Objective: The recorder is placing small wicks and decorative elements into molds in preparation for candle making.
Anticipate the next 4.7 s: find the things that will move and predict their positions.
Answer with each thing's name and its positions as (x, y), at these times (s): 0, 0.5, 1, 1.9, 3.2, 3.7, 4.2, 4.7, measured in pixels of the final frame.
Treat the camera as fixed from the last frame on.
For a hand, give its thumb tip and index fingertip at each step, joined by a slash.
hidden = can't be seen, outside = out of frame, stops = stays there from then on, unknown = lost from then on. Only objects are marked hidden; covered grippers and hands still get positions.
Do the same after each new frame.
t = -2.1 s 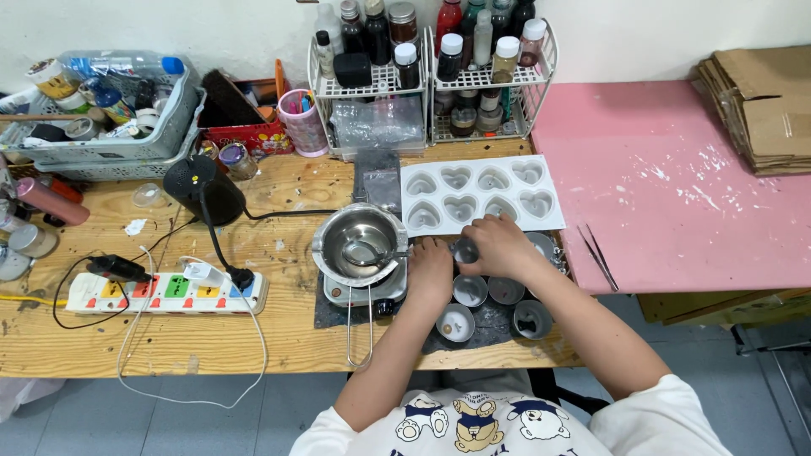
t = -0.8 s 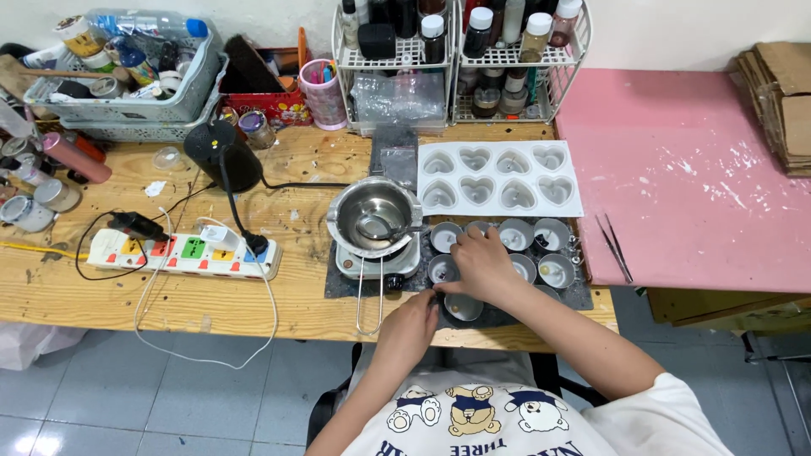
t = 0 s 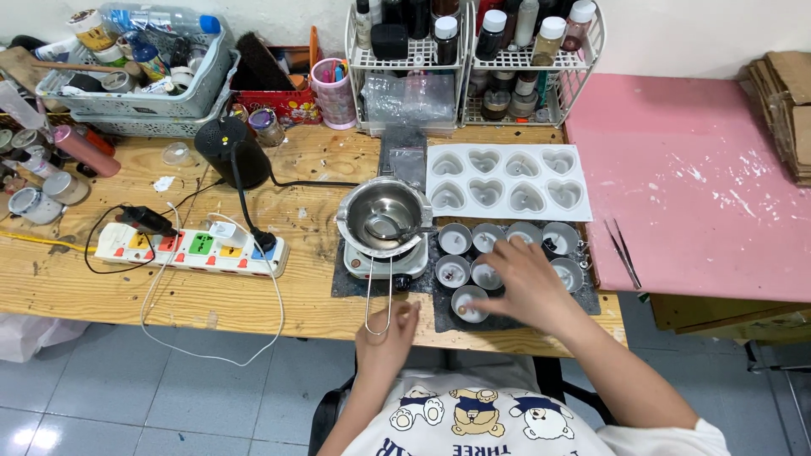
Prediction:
left hand: (420, 311)/(413, 311) (410, 301)/(398, 309) (404, 360)/(397, 363) (408, 302)/(374, 320) (419, 191)/(417, 195) (420, 173)/(415, 171) (415, 186)/(410, 183) (416, 180)/(410, 174)
right hand: (470, 309)/(484, 262) (472, 330)/(479, 285) (572, 228)/(587, 211) (592, 220)/(597, 214) (577, 178)/(576, 173) (589, 165)/(587, 159) (575, 186)/(578, 180) (558, 216)/(544, 200)

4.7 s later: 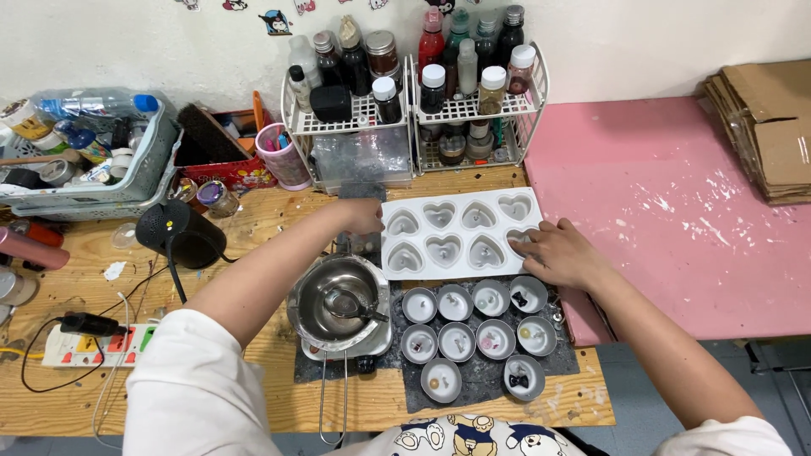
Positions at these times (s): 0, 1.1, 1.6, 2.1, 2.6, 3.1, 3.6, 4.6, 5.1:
left hand: (384, 229)/(379, 221) (416, 232)/(433, 216) (416, 240)/(433, 215) (423, 245)/(436, 220) (411, 236)/(428, 218) (396, 213)/(396, 202) (404, 203)/(405, 197) (409, 209)/(415, 214) (407, 243)/(409, 245)
right hand: (529, 261)/(514, 243) (492, 245)/(472, 220) (488, 244)/(479, 231) (471, 233)/(454, 214) (456, 241)/(460, 234) (434, 222)/(432, 211) (417, 205)/(429, 201) (418, 219)/(415, 186) (432, 195)/(438, 194)

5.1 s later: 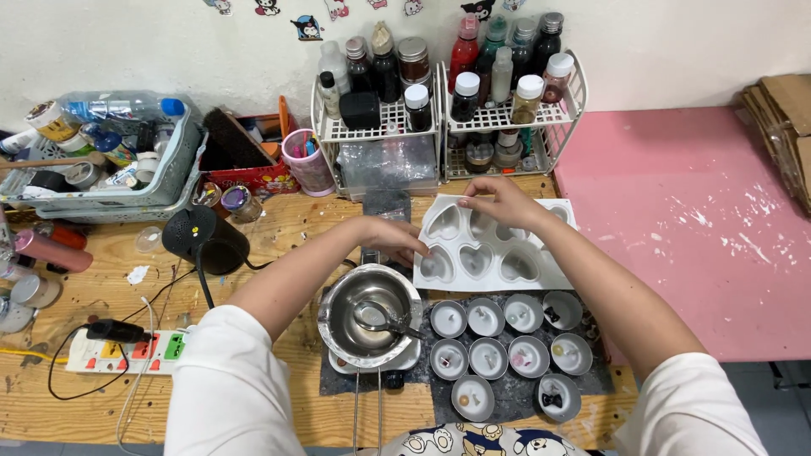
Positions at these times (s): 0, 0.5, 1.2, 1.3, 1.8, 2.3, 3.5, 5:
left hand: (432, 252)/(432, 254) (426, 262)/(428, 266) (410, 261)/(400, 263) (404, 251)/(390, 246) (491, 217)/(494, 196) (487, 208)/(483, 201) (485, 212)/(485, 191) (478, 269)/(439, 261)
right hand: (461, 204)/(466, 203) (467, 204)/(469, 201) (509, 212)/(517, 203) (509, 212)/(520, 210) (504, 207)/(518, 201) (540, 203)/(546, 200) (540, 192)/(539, 192) (569, 262)/(566, 253)

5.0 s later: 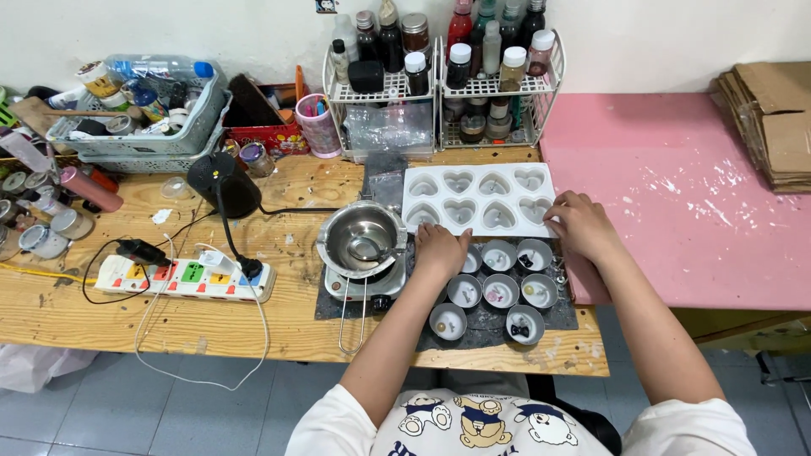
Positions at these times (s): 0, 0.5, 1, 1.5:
left hand: (468, 231)/(434, 226) (471, 233)/(436, 232) (472, 253)/(443, 238) (462, 268)/(452, 243)

